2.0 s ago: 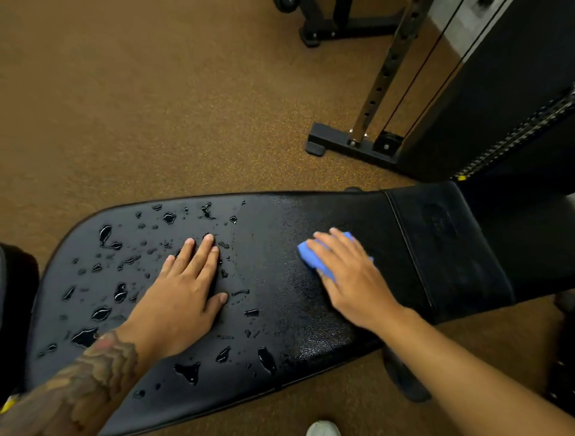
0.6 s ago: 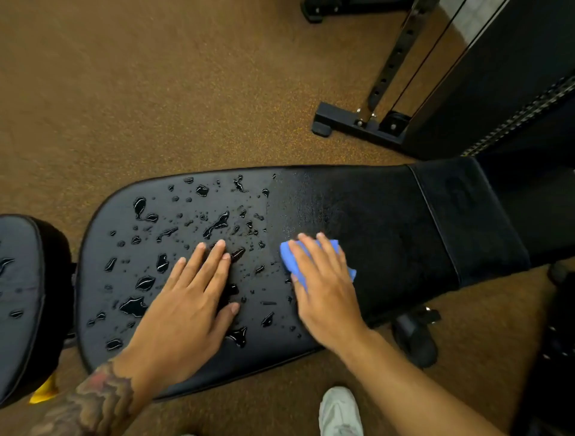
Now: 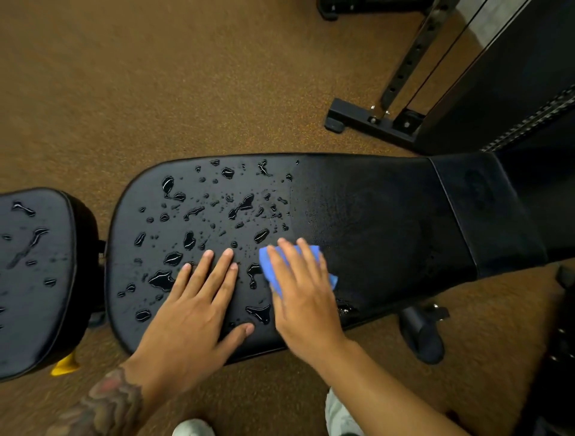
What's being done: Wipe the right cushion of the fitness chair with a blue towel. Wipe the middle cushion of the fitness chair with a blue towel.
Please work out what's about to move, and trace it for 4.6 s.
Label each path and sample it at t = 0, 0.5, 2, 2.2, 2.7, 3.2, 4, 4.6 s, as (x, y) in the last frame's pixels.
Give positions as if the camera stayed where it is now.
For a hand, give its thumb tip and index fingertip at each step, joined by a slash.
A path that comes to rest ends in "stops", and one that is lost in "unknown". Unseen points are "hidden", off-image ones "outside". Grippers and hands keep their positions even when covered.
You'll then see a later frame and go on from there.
blue towel: (295, 269) (279, 256) (212, 230) (235, 270) (229, 216) (245, 164) (212, 210) (200, 219)
left hand: (251, 326)/(233, 269) (251, 324)/(231, 269) (210, 257)/(219, 224) (236, 307)/(249, 263) (227, 244)/(237, 210) (250, 186)/(256, 157) (209, 242)/(224, 202) (198, 249)/(210, 211)
right hand: (278, 286)/(274, 249) (261, 272)/(261, 237) (318, 283)/(340, 232) (314, 287)/(341, 234) stops

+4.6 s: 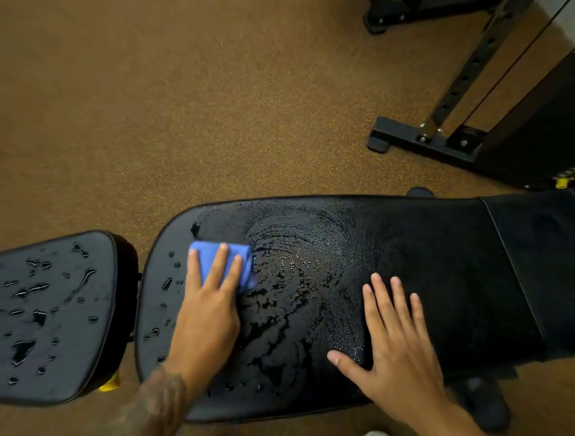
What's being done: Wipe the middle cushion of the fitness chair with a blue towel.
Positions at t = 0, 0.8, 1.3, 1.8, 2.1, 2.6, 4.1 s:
blue towel: (221, 266) (291, 329) (248, 275) (289, 281) (277, 316) (290, 337) (302, 304)
left hand: (217, 297)/(231, 258) (292, 368)/(307, 327) (247, 303)/(257, 266) (289, 309)/(300, 273) (284, 352)/(292, 310) (298, 376)/(305, 332) (299, 337)/(308, 298)
right hand: (330, 351)/(367, 290) (341, 339)/(365, 289) (347, 333)/(368, 287) (344, 337)/(366, 285) (346, 343)/(365, 283) (352, 341)/(367, 283) (364, 330)/(365, 286)

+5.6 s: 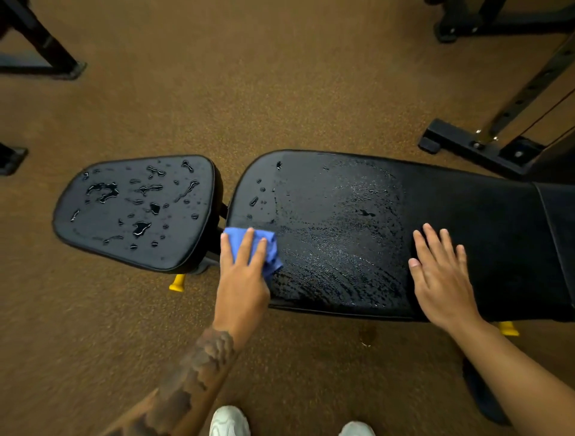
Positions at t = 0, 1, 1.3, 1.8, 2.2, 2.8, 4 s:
blue towel: (252, 251) (309, 206) (263, 179) (382, 176) (346, 190) (334, 163) (327, 171)
left hand: (249, 273)/(259, 241) (302, 230)/(319, 206) (262, 194)/(271, 175) (372, 200)/(391, 177) (346, 212)/(358, 188) (337, 179)/(341, 161) (319, 191)/(333, 170)

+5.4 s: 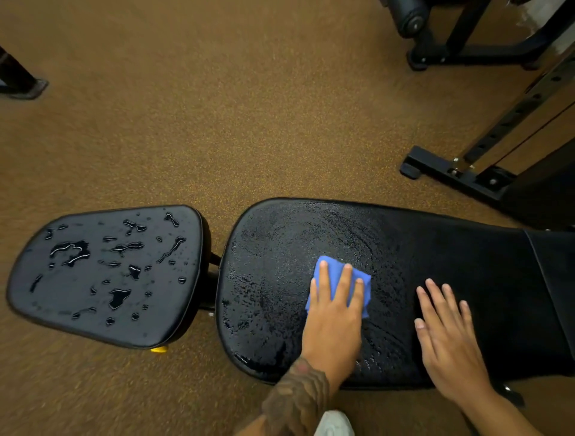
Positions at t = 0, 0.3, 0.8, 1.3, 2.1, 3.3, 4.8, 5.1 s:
blue towel: (341, 286) (322, 280) (314, 279) (384, 342) (293, 298) (253, 306) (280, 332) (296, 326)
left hand: (347, 318)/(350, 292) (341, 305)/(339, 271) (219, 284)/(211, 261) (225, 293)/(221, 268) (222, 294)/(219, 272) (224, 307)/(224, 279) (230, 324)/(227, 280) (230, 323)/(228, 280)
right hand: (421, 321)/(420, 290) (419, 321)/(419, 291) (284, 297)/(293, 267) (374, 366)/(373, 331) (284, 327)/(274, 293) (240, 337)/(235, 305) (272, 363)/(266, 325) (285, 352)/(282, 315)

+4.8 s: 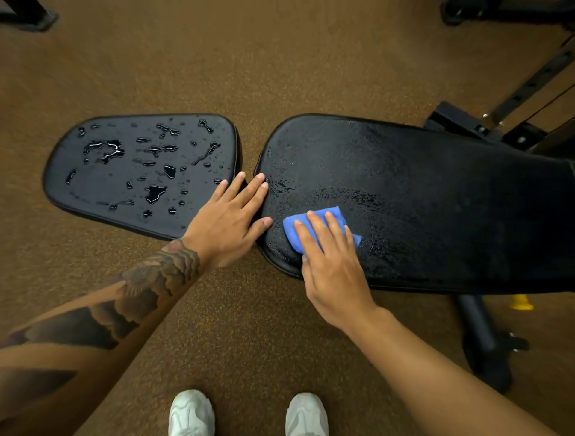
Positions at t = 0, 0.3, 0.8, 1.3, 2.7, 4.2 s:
blue towel: (318, 230) (334, 226) (328, 228) (335, 232) (279, 147) (323, 163)
left hand: (269, 220)/(264, 183) (269, 219)/(264, 184) (212, 199)/(200, 166) (208, 201)/(201, 170) stops
right hand: (309, 257)/(303, 225) (323, 248)/(319, 218) (316, 252)/(313, 220) (322, 255)/(321, 226) (276, 169)/(265, 150) (329, 186)/(309, 169)

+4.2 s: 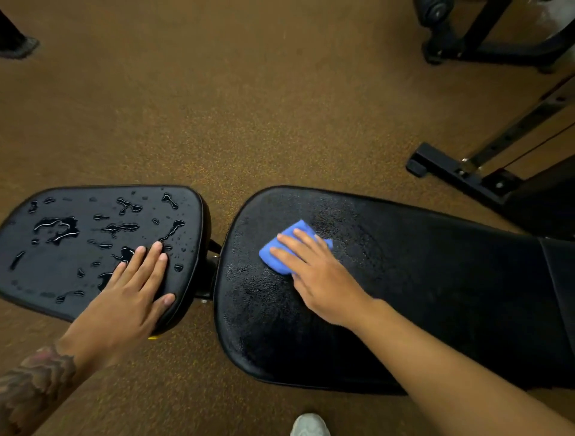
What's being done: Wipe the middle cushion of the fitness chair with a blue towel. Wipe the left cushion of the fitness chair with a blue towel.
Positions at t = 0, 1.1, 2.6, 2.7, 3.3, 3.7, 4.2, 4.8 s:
blue towel: (292, 247) (406, 249) (308, 321) (297, 299) (301, 273) (269, 211) (258, 195) (132, 243)
left hand: (170, 296)/(164, 255) (146, 305)/(139, 253) (176, 291)/(166, 249) (176, 290)/(166, 248) (171, 289)/(162, 247) (171, 295)/(165, 263) (170, 294)/(164, 262) (89, 299)/(91, 270)
right hand: (298, 274)/(277, 251) (401, 271)/(389, 245) (315, 353)/(290, 320) (294, 329)/(277, 298) (293, 294)/(289, 264) (265, 233)/(257, 209) (254, 214)/(247, 196) (116, 273)/(120, 250)

